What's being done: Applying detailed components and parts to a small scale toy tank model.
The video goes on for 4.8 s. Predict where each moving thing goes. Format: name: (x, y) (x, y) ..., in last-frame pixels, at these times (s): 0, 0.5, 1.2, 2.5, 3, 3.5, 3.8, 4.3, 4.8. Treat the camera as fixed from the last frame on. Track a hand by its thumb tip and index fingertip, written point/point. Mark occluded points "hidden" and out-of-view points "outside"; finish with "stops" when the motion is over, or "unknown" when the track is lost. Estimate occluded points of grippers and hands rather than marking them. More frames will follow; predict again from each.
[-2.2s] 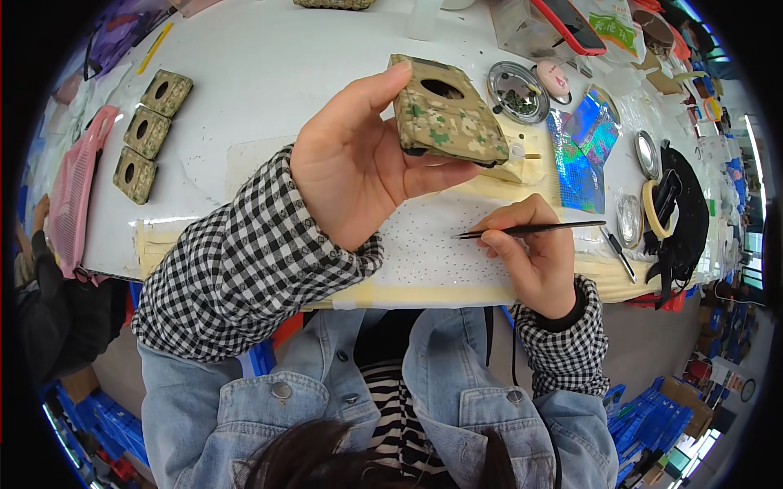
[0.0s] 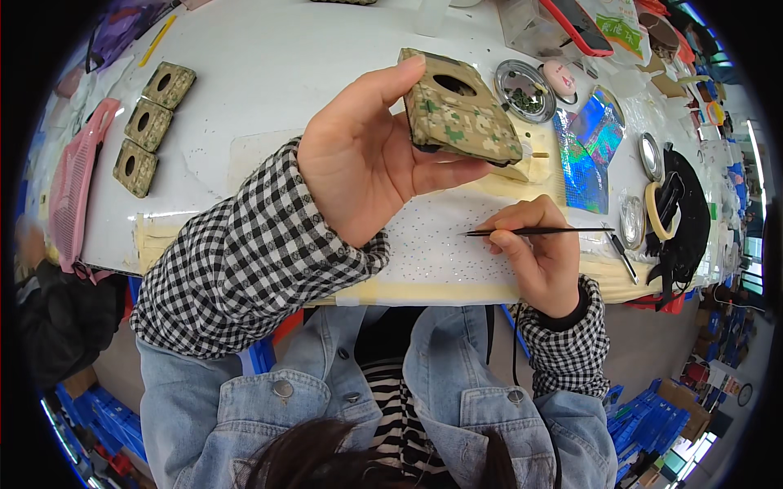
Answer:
camouflage toy tank hull: hidden (457, 109) (453, 114) (455, 113) (454, 114) (454, 112) (454, 111) (453, 110) (418, 74)
black tweezers: (538, 231) (556, 229) (631, 138) (627, 141) (627, 140) (627, 139) (627, 139) (691, 194) (514, 395)
right hand: (493, 236)/(499, 229) (520, 227)/(525, 220) (562, 120)/(574, 109) (551, 123)/(563, 110) (551, 124)/(560, 112) unknown

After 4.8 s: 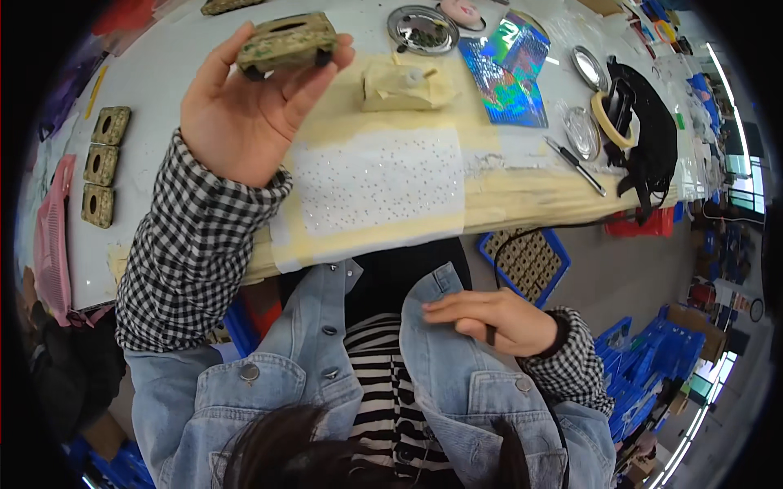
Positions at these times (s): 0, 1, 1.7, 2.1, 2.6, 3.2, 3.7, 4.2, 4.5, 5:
camouflage toy tank hull: (288, 44) (280, 39) (273, 34) (260, 29) (255, 23) (248, 24) (254, 25) (244, 68) (249, 71) (262, 23)
black tweezers: (491, 333) hidden hidden hidden hidden hidden (566, 305) (630, 238) (617, 162) (540, 56)
left hand: (241, 32)/(320, 20) (237, 38)/(308, 25) (229, 36)/(301, 22) (219, 33)/(288, 18) (212, 27)/(287, 8) (207, 27)/(280, 8) (214, 30)/(276, 15) (204, 70)/(260, 49) (208, 69)/(267, 48) (226, 28)/(272, 16)
right hand: (462, 327)/(443, 311) (509, 353)/(505, 352) (506, 365)/(494, 360) (510, 356)/(504, 353) (507, 353)/(503, 350) (507, 346)/(504, 343) (558, 310)/(571, 312) (649, 221)/(604, 206) (654, 175)/(575, 135) (541, 42)/(487, 16)

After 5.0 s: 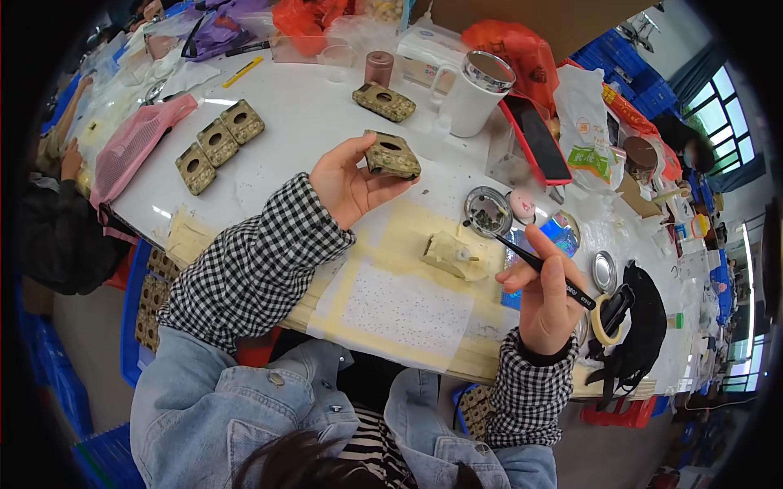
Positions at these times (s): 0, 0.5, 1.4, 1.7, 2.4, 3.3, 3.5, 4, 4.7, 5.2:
camouflage toy tank hull: (391, 155) (395, 163) (387, 186) (372, 181) (375, 190) stops
black tweezers: (547, 269) (492, 292) (532, 286) (556, 379) (451, 408) (435, 399) (435, 399) (437, 399) (432, 401) (438, 398)
black and silver craft knife: (555, 349) (555, 349) (555, 349) (555, 349) (555, 349) (555, 348) (523, 376) (490, 384) (494, 381) (484, 389)
left hand: (367, 137)/(398, 147) (368, 141)/(402, 152) (386, 179)/(377, 162) (359, 165)/(348, 143) (439, 438)/(438, 431) (431, 388)/(434, 419) (431, 389)/(431, 418) (431, 390)/(430, 419) (433, 394)/(444, 414) (434, 398)/(457, 402)
right hand: (551, 260)/(527, 230) (470, 294)/(474, 259) (531, 285)/(535, 251) (541, 401)/(552, 341) (416, 448)/(427, 393) (559, 356)/(564, 347) (532, 384)/(533, 369) (497, 396)/(493, 370) (501, 393)/(501, 369) (494, 399)/(494, 377)

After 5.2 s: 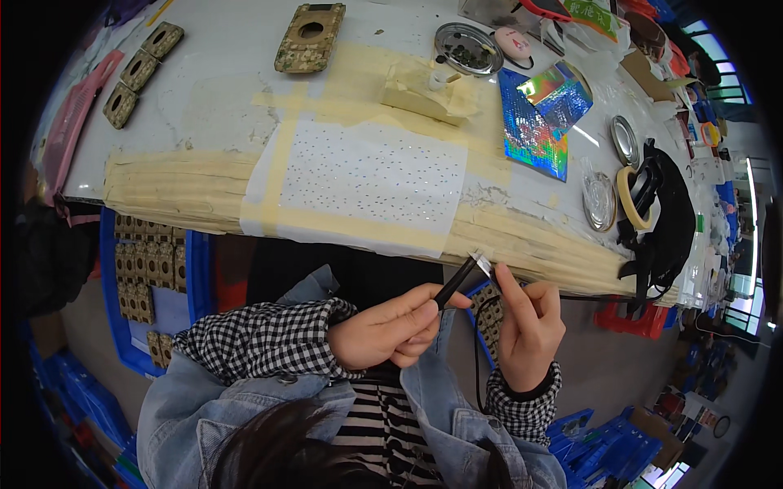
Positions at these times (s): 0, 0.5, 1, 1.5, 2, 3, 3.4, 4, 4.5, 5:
black and silver craft knife: (499, 284) (511, 270) (495, 283) (509, 284) (497, 284) (498, 275) (494, 269) (494, 270) (486, 278) (481, 279)
left hand: (432, 301)/(465, 304) (429, 309)/(455, 306) (426, 309)/(450, 304) (427, 300)/(430, 320) (426, 296)/(421, 317) (425, 274)/(411, 322) (423, 271)/(404, 317) (426, 271)/(416, 322) (422, 267)/(411, 321) (426, 266)/(407, 317)
right hand: (513, 298)/(510, 265) (520, 296)/(518, 257) (509, 303)/(506, 265) (513, 299)/(515, 267) (506, 301)/(506, 267) (506, 298)/(506, 259) (504, 295)/(503, 255) (504, 291)/(503, 255) (496, 298)/(493, 262) (492, 298)/(489, 263)

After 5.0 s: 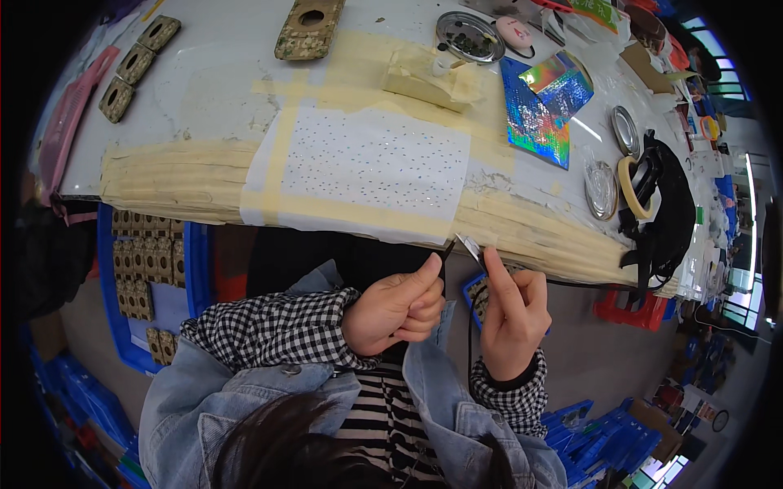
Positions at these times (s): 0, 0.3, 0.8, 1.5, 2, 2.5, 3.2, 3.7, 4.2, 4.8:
camouflage toy tank hull: (310, 27) (310, 27) (310, 27) (310, 27) (310, 27) (310, 27) (310, 27) outside outside outside
black tweezers: (428, 284) (429, 285) (426, 288) (419, 302) (445, 316) (427, 321) (563, 345) (638, 118) (551, 74) (534, 96)
black and silver craft knife: (486, 267) (490, 257) (507, 254) (579, 216) stops
left hand: (429, 254)/(411, 305) (431, 255)/(415, 307) (428, 251)/(413, 310) (422, 250)/(447, 280) (425, 248)/(458, 297) (390, 242)/(433, 312) (351, 19)/outside outside outside outside
right hand: (495, 287)/(493, 251) (498, 279)/(498, 242) (515, 271)/(521, 239) (525, 277)/(558, 251) (435, 383)/(453, 344) (419, 409)/(429, 332) (502, 356)/(535, 318) (576, 55)/(596, 49) (510, 55)/(506, 39) (491, 78)/(500, 62)

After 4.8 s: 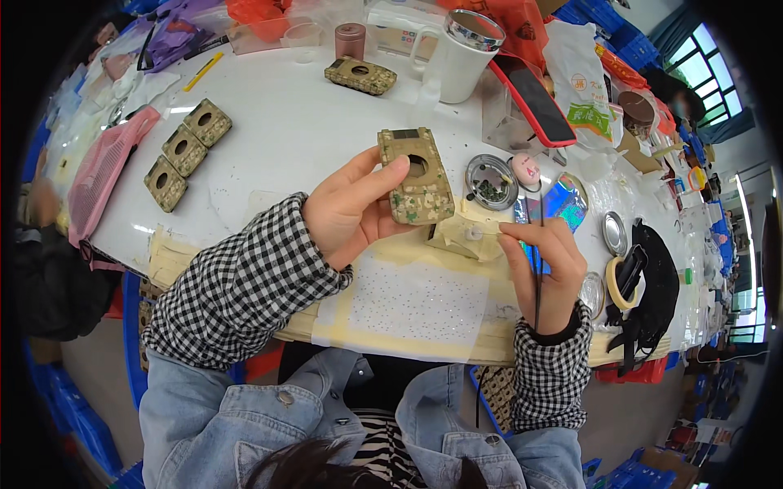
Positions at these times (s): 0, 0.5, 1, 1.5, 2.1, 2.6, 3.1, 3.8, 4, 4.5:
camouflage toy tank hull: (415, 176) (434, 198) (435, 203) (435, 203) (417, 178) (415, 176) (416, 177) (417, 179) hidden hidden
black tweezers: (538, 259) (558, 241) (542, 242) (534, 248) (526, 253) (537, 314) (512, 306) stops
left hand: (398, 154)/(423, 156) (402, 155)/(441, 172) (405, 159)/(441, 182) (401, 157)/(443, 185) (392, 149)/(423, 160) (394, 149)/(423, 156) unknown
right hand: (509, 242)/(517, 231) (527, 209)/(524, 200) (511, 207)/(505, 200) unknown

